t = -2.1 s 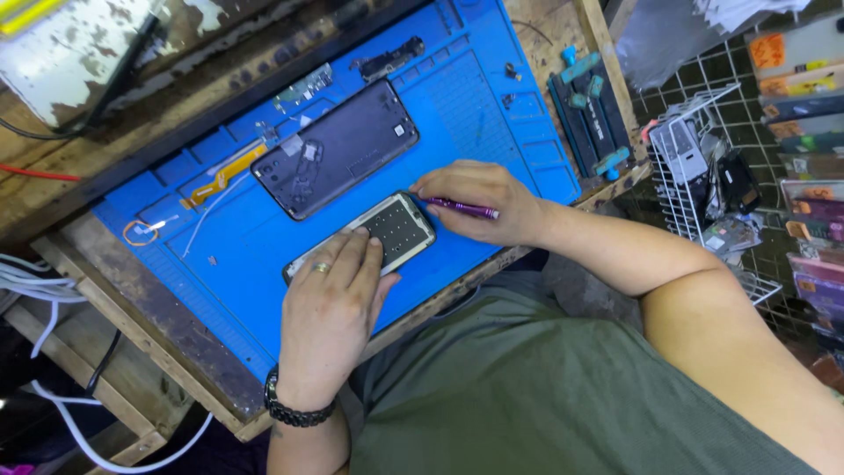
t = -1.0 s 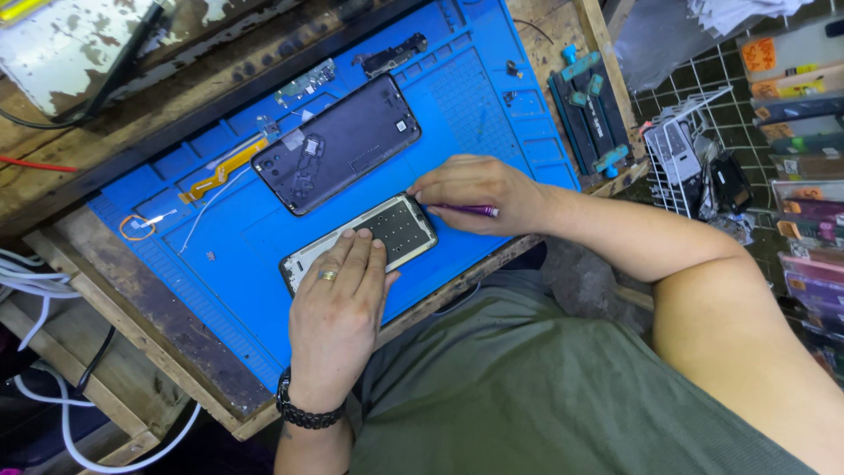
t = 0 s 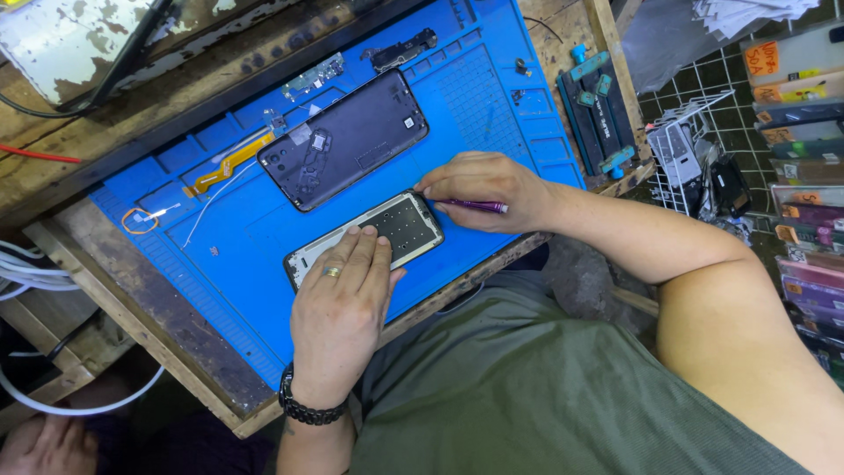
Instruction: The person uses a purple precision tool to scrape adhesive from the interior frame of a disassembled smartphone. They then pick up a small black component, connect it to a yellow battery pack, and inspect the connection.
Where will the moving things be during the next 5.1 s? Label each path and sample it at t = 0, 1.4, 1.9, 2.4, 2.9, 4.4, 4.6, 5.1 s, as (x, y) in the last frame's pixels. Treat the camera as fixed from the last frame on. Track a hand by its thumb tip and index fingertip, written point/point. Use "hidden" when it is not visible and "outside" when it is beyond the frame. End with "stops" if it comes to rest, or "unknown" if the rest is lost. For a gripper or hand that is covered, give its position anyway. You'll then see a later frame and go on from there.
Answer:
purple precision knife: (464, 203) (467, 203) (469, 203) (463, 200) (447, 206) (452, 203) (437, 211) (436, 208)
right hand: (442, 209)/(428, 193) (447, 207)/(431, 194) (447, 211)/(432, 197) (441, 211)/(422, 200) (425, 221)/(406, 209) (431, 220)/(406, 210) (419, 228)/(393, 218) (416, 228)/(392, 219)

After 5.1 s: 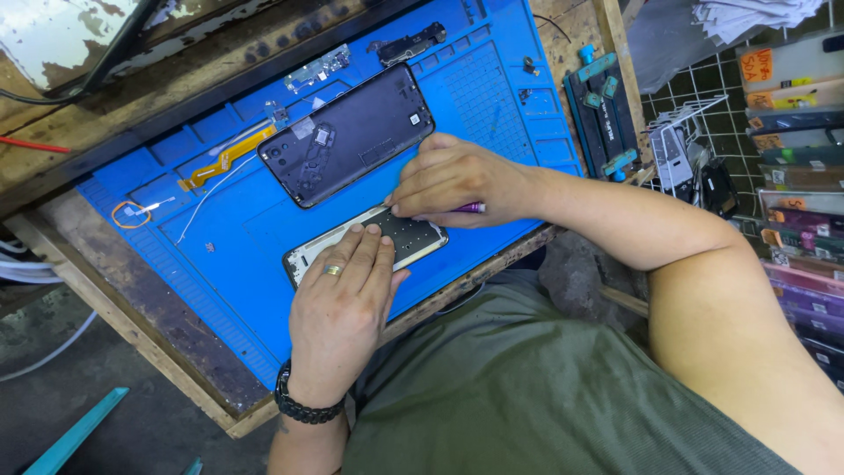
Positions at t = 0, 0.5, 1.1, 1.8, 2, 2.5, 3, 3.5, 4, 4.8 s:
purple precision knife: (443, 206) (463, 187) (470, 186) (480, 210) (470, 245) (457, 232) (428, 240) (487, 216) (468, 248) (467, 259)
left hand: (405, 272)/(385, 238) (405, 272)/(385, 238) (406, 270)/(389, 236) (411, 271)/(395, 229) (411, 265)/(408, 244) (292, 308)/(265, 296) (354, 305)/(344, 266) (373, 288)/(376, 246) (394, 266)/(397, 225) (396, 264)/(400, 225)
right hand: (422, 225)/(399, 216) (436, 197)/(420, 184) (448, 198)/(437, 181) (453, 231)/(437, 216) (447, 265)/(433, 251) (433, 246)/(420, 233) (411, 251)/(396, 236) (460, 219)/(455, 199) (449, 239)/(448, 214) (446, 241)/(443, 215)

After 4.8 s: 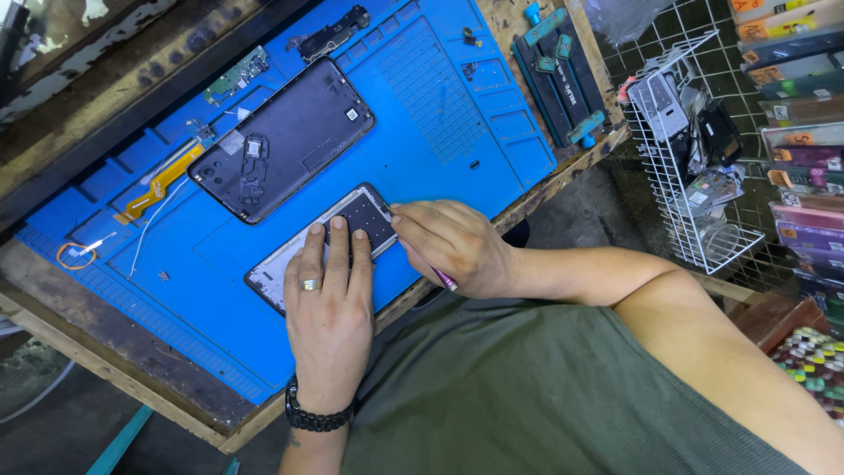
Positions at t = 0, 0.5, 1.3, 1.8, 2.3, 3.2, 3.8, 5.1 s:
purple precision knife: (429, 259) (424, 254) (425, 259) (419, 251) (425, 256) (423, 255) (412, 244) (419, 178)
right hand: (407, 241)/(395, 217) (402, 235)/(393, 212) (401, 240)/(392, 215) (399, 235)/(389, 211) (400, 235)/(390, 211) (399, 232)/(390, 209) (390, 228)/(380, 204) (398, 196)/(376, 182)

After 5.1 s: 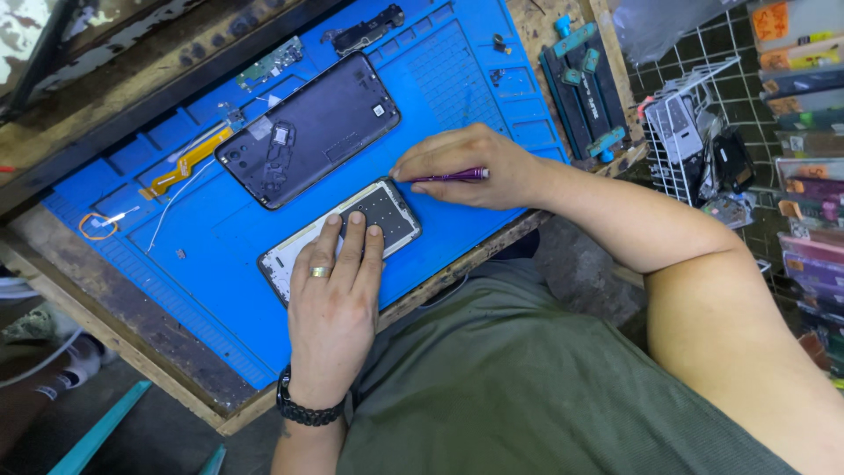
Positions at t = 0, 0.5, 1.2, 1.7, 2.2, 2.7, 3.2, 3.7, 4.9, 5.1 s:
purple precision knife: (442, 177) (421, 190) (410, 193) (352, 224) (330, 230) (305, 245) (285, 249) (420, 175) (410, 191) (399, 156)
silver and black smartphone frame: (339, 241) (338, 245) (333, 249) (322, 256) (319, 256) (322, 255) (323, 254) (318, 255) (398, 245) (381, 244)
left hand: (373, 267)/(371, 227) (369, 270)/(367, 230) (364, 278)/(363, 234) (360, 279)/(352, 234) (359, 279)/(351, 238) (360, 281)/(358, 249) (360, 281)/(358, 244) (362, 278)/(346, 235) (361, 260)/(325, 228) (335, 265)/(306, 240)
right hand: (419, 193)/(400, 178) (401, 210)/(378, 199) (388, 215)/(366, 208) (344, 245)/(309, 237) (324, 251)/(288, 245) (292, 265)/(263, 259) (273, 274)/(250, 269) (394, 177)/(366, 162) (382, 225)/(352, 190) (373, 197)/(343, 162)

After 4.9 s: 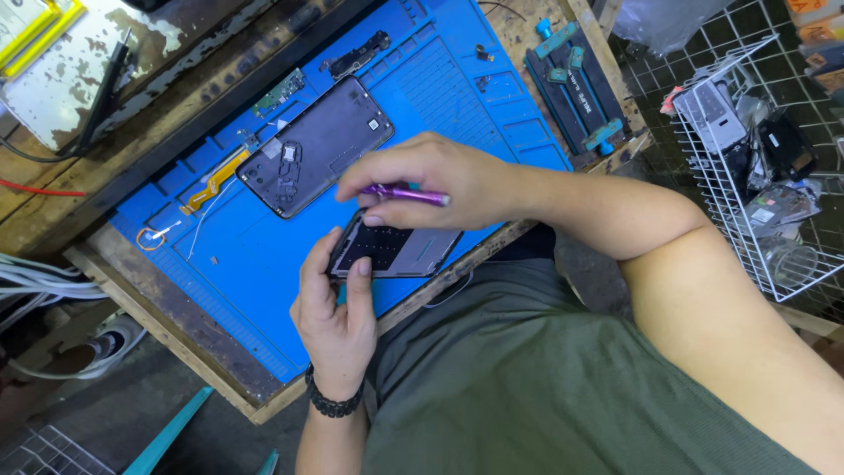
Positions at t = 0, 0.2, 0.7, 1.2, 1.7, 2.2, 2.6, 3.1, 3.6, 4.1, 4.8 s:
purple precision knife: (401, 194) (389, 162) (465, 157) (479, 214) (479, 251) (474, 255) (468, 254) (461, 249) (458, 246) (456, 250) (436, 236)
silver and black smartphone frame: (394, 245) (386, 246) (349, 267) (371, 261) (372, 247) (373, 245) (372, 246) (374, 246) (375, 244) (373, 244) (364, 246)
left hand: (364, 261)/(329, 232) (343, 266)/(317, 244) (339, 302)/(273, 280) (383, 294)/(336, 266) (405, 263)/(370, 225) (406, 261)/(371, 224) (405, 261)/(370, 223) (406, 260)/(372, 223) (406, 261)/(373, 223) (405, 261)/(372, 223) (399, 260)/(366, 223)
right hand: (376, 226)/(347, 195) (366, 201)/(338, 170) (441, 168)/(422, 149) (454, 214)/(445, 189) (456, 244)/(454, 226) (452, 244)/(448, 228) (448, 247)/(439, 226) (449, 247)/(430, 221) (446, 242)/(425, 217) (441, 242)/(422, 215) (420, 232)/(400, 205)

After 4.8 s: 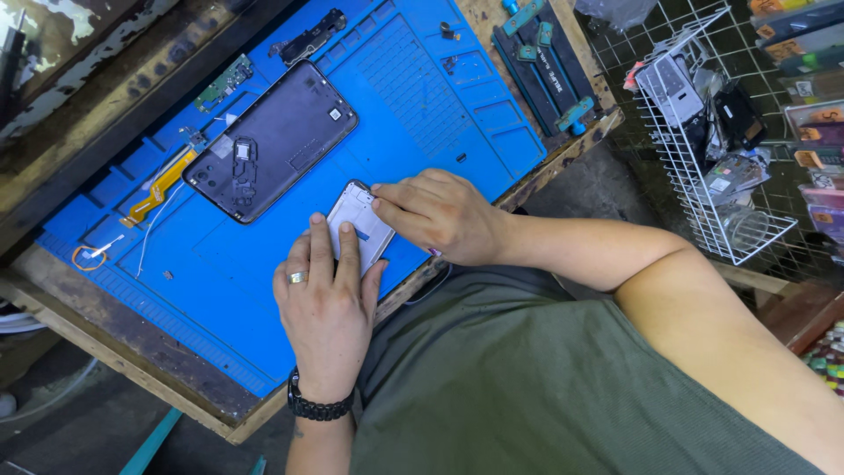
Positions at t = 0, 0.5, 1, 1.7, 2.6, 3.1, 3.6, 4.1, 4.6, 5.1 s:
purple precision knife: (419, 235) (421, 234) (435, 227) (437, 192) (432, 182) (430, 185) (422, 191) (402, 202) stops
silver and black smartphone frame: (343, 249) (344, 248) (343, 254) (345, 257) (340, 254) (340, 259) (339, 261) (335, 263) stops
left hand: (382, 261)/(343, 225) (382, 261)/(344, 224) (380, 273)/(353, 238) (379, 278)/(359, 250) (375, 280)/(358, 250) (376, 280)/(358, 250) (375, 283)/(357, 253) (373, 283)/(353, 254) stops
right hand: (402, 231)/(379, 205) (404, 231)/(382, 206) (414, 228)/(395, 208) (421, 208)/(398, 198) (415, 208)/(386, 204) (410, 210)/(384, 208) (407, 215)/(377, 215) (397, 223)/(367, 223) stops

